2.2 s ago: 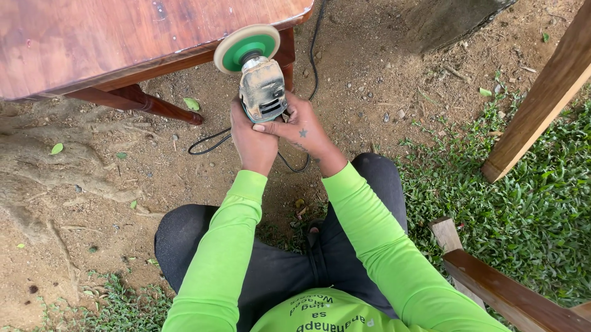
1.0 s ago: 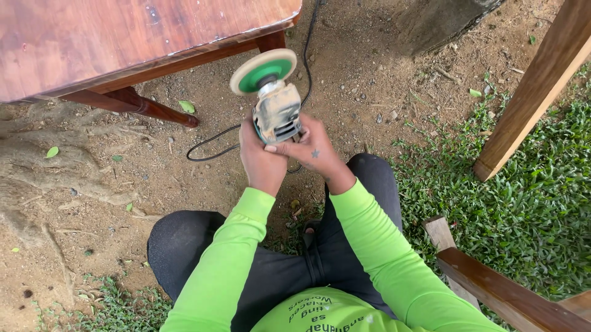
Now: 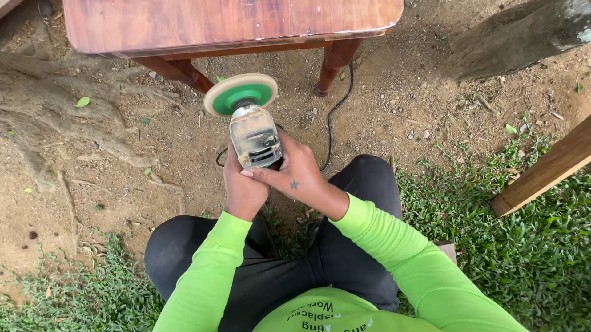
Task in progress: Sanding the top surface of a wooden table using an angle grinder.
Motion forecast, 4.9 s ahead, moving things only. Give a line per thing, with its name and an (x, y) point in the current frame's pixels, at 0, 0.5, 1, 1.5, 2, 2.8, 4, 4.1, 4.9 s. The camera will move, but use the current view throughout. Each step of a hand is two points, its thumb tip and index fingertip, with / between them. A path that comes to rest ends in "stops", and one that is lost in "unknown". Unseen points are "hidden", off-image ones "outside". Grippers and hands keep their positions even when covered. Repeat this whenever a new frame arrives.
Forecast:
teal angle grinder with green sanding disc: (254, 134) (276, 111) (271, 102) (273, 93) (276, 84) (313, 81) (335, 86) (348, 84) (394, 123)
left hand: (269, 160)/(253, 131) (291, 138)/(272, 115) (284, 128)/(267, 104) (284, 120)/(271, 98) (286, 112)/(271, 91) (315, 110)/(298, 84) (333, 109)/(315, 86) (345, 107)/(327, 81) (303, 93)/(278, 78)
right hand: (246, 173)/(259, 132) (266, 152)/(283, 116) (261, 140)/(278, 108) (263, 131)/(277, 99) (264, 121)/(278, 94) (296, 116)/(307, 91) (317, 120)/(326, 91) (329, 118)/(336, 92) (362, 148)/(374, 119)

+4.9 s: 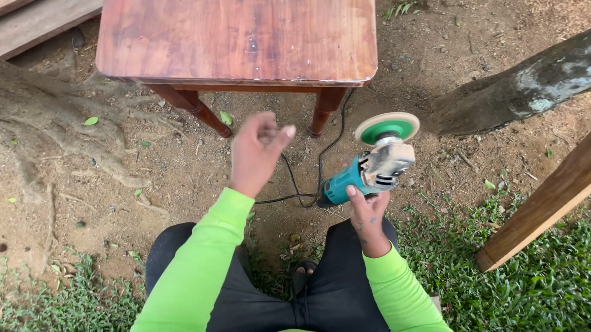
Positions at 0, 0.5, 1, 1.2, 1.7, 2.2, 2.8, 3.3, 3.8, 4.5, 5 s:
teal angle grinder with green sanding disc: (377, 168) (412, 173) (418, 181) (411, 184) (318, 210) (272, 218) (267, 198) (267, 189) (263, 180) stops
reddish wooden table: (237, 39) (237, 39) (235, 49) (198, 56) (214, 95) stops
left hand: (295, 133)/(275, 119) (245, 82)/(239, 110) (237, 71)/(248, 83) (185, 66)/(197, 74) (186, 151)/(197, 149) (284, 244)/(268, 203) (280, 226)/(269, 193) (278, 215)/(267, 184) (272, 203)/(263, 173) stops
right hand: (346, 187)/(359, 162) (378, 185)/(405, 165) (385, 188)/(411, 172) (377, 195)/(401, 174) (290, 231)/(316, 199) (257, 249)/(272, 207) (254, 234)/(268, 196) (254, 222)/(266, 193) (250, 211)/(261, 184) (249, 206)/(262, 180) (251, 204)/(262, 178)

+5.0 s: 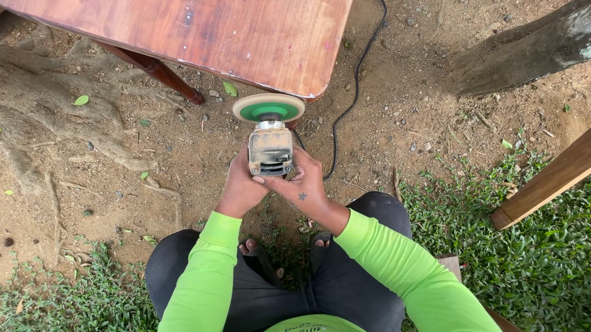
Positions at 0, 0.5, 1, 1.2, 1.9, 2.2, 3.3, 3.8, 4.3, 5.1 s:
teal angle grinder with green sanding disc: (271, 148) (269, 148) (276, 147) (283, 148) (273, 169) (276, 162) (276, 156) (283, 154) (279, 158) (269, 155)
left hand: (282, 171)/(269, 138) (282, 171)/(269, 137) (287, 168)/(273, 138) (291, 165)/(276, 137) (289, 188)/(273, 157) (290, 181)/(275, 146) (289, 176)/(277, 144) (296, 170)/(281, 139) (295, 173)/(274, 143) (283, 170)/(272, 144)
right hand: (260, 177)/(270, 148) (259, 175)/(269, 146) (264, 175)/(274, 143) (273, 177)/(280, 146) (270, 201)/(272, 165) (267, 188)/(282, 152) (267, 182)/(282, 151) (275, 179)/(289, 145) (273, 183)/(284, 148) (266, 180)/(278, 146)

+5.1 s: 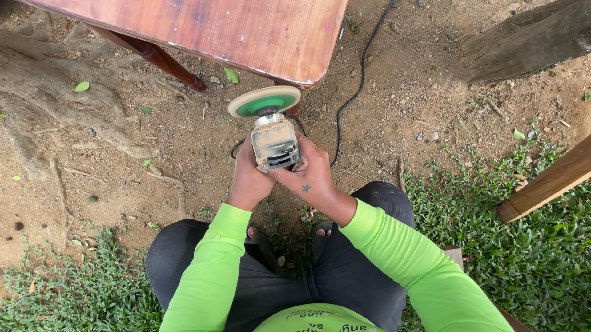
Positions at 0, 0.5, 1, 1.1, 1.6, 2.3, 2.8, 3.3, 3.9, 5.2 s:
teal angle grinder with green sanding disc: (273, 142) (279, 139) (294, 138) (288, 146) (272, 147) (286, 144) (306, 169) (298, 167) (302, 151) (317, 139)
left hand: (287, 158)/(276, 130) (293, 159)/(279, 127) (301, 152)/(284, 125) (300, 158)/(282, 129) (289, 165)/(271, 134) (298, 159)/(276, 131) (314, 184)/(285, 156) (299, 181)/(286, 151) (311, 171)/(297, 140) (314, 160)/(299, 134)
right hand: (270, 168)/(282, 133) (271, 164)/(286, 129) (287, 168)/(293, 136) (283, 171)/(291, 139) (270, 175)/(280, 138) (281, 172)/(288, 141) (301, 200)/(303, 165) (283, 197)/(295, 157) (285, 176)/(310, 144) (302, 164)/(315, 134)

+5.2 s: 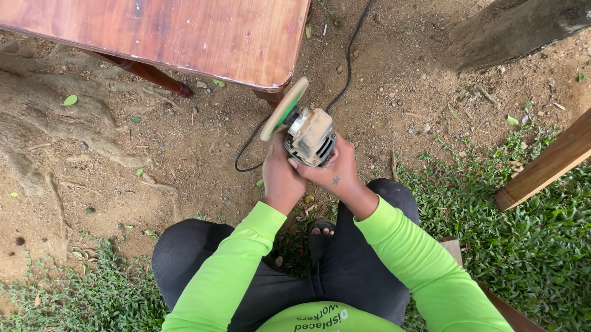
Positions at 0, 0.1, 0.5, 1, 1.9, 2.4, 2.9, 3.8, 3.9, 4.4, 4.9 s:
teal angle grinder with green sanding disc: (308, 135) (310, 146) (294, 146) (291, 141) (288, 146) (290, 142) (322, 120) (331, 147) (328, 145) (322, 141) (323, 135)
left hand: (307, 155)/(290, 130) (304, 162)/(289, 137) (299, 164)/(281, 137) (300, 162)/(286, 133) (294, 166)/(281, 138) (297, 162)/(284, 132) (325, 154)/(301, 124) (341, 169)/(322, 140) (334, 166)/(316, 143) (325, 164)/(305, 138) (329, 158)/(307, 131)
right hand: (294, 160)/(306, 129) (294, 170)/(307, 138) (283, 171)/(298, 140) (279, 165)/(294, 133) (278, 170)/(292, 136) (279, 166)/(296, 131) (311, 158)/(318, 126) (318, 178)/(327, 144) (315, 176)/(325, 142) (309, 171)/(318, 131) (310, 165)/(318, 127)

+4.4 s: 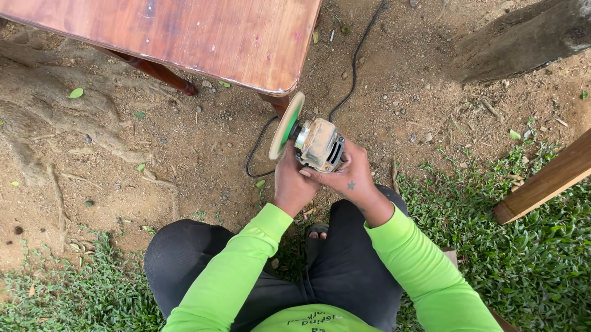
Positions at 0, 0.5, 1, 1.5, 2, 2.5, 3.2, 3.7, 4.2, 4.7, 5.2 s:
teal angle grinder with green sanding disc: (319, 144) (320, 138) (350, 133) (306, 164) (166, 141) (98, 121) (100, 111) (103, 110) (109, 111) (124, 114) (94, 127)
left hand: (321, 167)/(302, 140) (325, 162)/(304, 133) (346, 160)/(329, 131) (318, 202)/(297, 173) (221, 187)/(179, 156) (153, 161)/(121, 134) (153, 156)/(121, 124) (155, 156)/(128, 124) (160, 157)/(134, 126) (172, 162)/(146, 129) (153, 169)/(139, 146)
right hand: (304, 173)/(315, 134) (305, 168)/(315, 130) (328, 166)/(338, 134) (301, 208)/(311, 174) (173, 203)/(182, 152) (117, 198)/(127, 141) (116, 189)/(133, 129) (119, 189)/(135, 127) (123, 189)/(141, 125) (132, 194)/(154, 135) (122, 213)/(138, 141)

